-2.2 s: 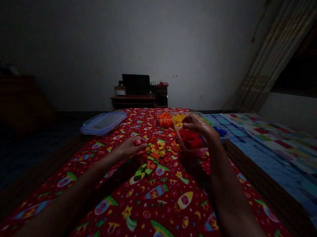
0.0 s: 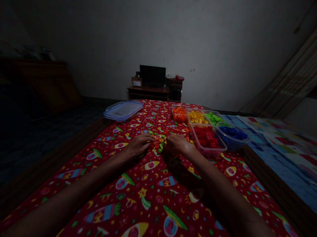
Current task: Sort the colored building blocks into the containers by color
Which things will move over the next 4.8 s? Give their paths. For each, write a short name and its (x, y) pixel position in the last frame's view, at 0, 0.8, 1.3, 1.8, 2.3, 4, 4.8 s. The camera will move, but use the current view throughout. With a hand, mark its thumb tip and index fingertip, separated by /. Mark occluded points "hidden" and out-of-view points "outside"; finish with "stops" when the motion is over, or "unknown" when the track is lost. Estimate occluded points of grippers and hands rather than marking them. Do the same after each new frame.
left hand: (153, 143)/(156, 144) (151, 140)/(154, 141) (144, 134)/(146, 135) (146, 138)/(148, 139) (147, 139)/(148, 140) (152, 140)/(156, 137) (146, 137)/(147, 138)
right hand: (167, 147)/(167, 144) (165, 150)/(163, 146) (161, 152)/(159, 154) (167, 147)/(164, 148) (165, 148)/(164, 149) unknown

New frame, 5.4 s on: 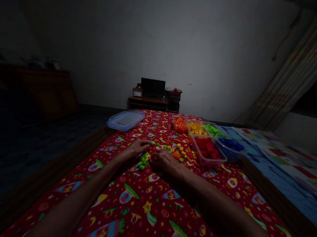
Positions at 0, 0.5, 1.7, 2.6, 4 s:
left hand: (151, 146)/(154, 146) (166, 128)/(166, 130) (143, 157)/(144, 144) (165, 161)/(166, 161) (167, 154)/(166, 145)
right hand: (151, 161)/(153, 161) (169, 120)/(173, 126) (189, 153)/(185, 148) (181, 138)/(178, 139) (168, 150)/(165, 151)

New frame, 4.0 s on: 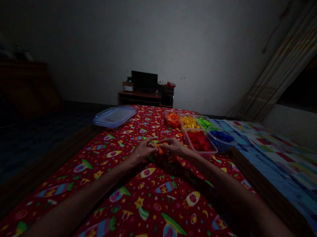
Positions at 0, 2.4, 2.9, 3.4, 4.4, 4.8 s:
left hand: (159, 150)/(158, 140) (140, 141)/(144, 141) (177, 163)/(179, 160) (169, 151)/(170, 151) (148, 143)/(151, 135) (149, 140)/(151, 135)
right hand: (160, 146)/(157, 146) (181, 139)/(179, 143) (178, 150)/(177, 151) (178, 171)/(178, 155) (170, 143)/(171, 142) (174, 139)/(172, 135)

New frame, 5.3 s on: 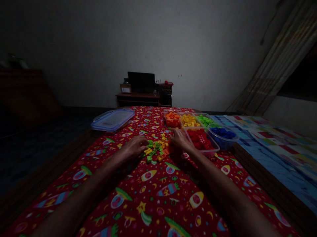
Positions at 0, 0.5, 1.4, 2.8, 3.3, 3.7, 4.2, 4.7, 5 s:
handful of yellow blocks: (163, 141) (163, 138) hidden hidden (182, 117) hidden hidden hidden hidden
left hand: (146, 147)/(149, 146) (147, 151)/(151, 150) (151, 140)/(149, 137) (157, 140)/(152, 128) (139, 130)/(134, 121) (137, 135)/(134, 128) (137, 135)/(136, 130) (138, 137)/(140, 133) (139, 137)/(141, 133)
right hand: (171, 136)/(169, 132) (161, 141)/(160, 140) (163, 145)/(163, 147) (153, 141)/(155, 142) (179, 115)/(180, 115) (192, 114)/(193, 113) (193, 113)/(193, 114) (185, 112)/(186, 112) (191, 117)/(192, 117)

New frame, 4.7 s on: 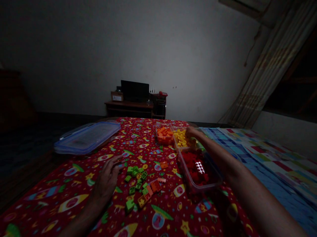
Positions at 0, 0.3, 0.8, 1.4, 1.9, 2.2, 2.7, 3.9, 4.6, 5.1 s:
handful of green blocks: (136, 175) (136, 175) (136, 175) (136, 175) (136, 175) (136, 175) (136, 175) (134, 194) (135, 181) (142, 177)
left hand: (119, 165)/(123, 157) (120, 165)/(124, 157) (120, 165)/(126, 160) (121, 167)/(127, 161) (137, 176)/(142, 164) (136, 177)/(137, 175) (135, 179)/(144, 172) (136, 204)/(138, 180) (139, 184)/(141, 173) (148, 171)/(150, 165)
right hand: (181, 128)/(181, 127) (186, 134)/(188, 134) (186, 136)/(190, 137) (167, 149)/(167, 152) unknown

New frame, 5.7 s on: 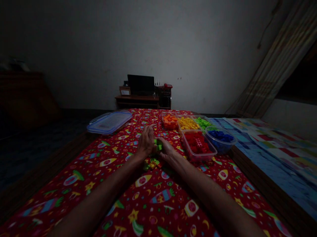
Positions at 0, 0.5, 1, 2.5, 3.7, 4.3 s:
handful of green blocks: (158, 145) (172, 123) hidden hidden hidden hidden
left hand: (151, 129)/(156, 126) (144, 146)/(146, 148) (151, 156)/(156, 157) (149, 173)/(156, 160) (144, 171)/(152, 161) (152, 165)/(157, 160)
right hand: (155, 138)/(156, 138) (171, 116)/(173, 118) (202, 118)/(204, 119) (161, 160)/(155, 160) unknown

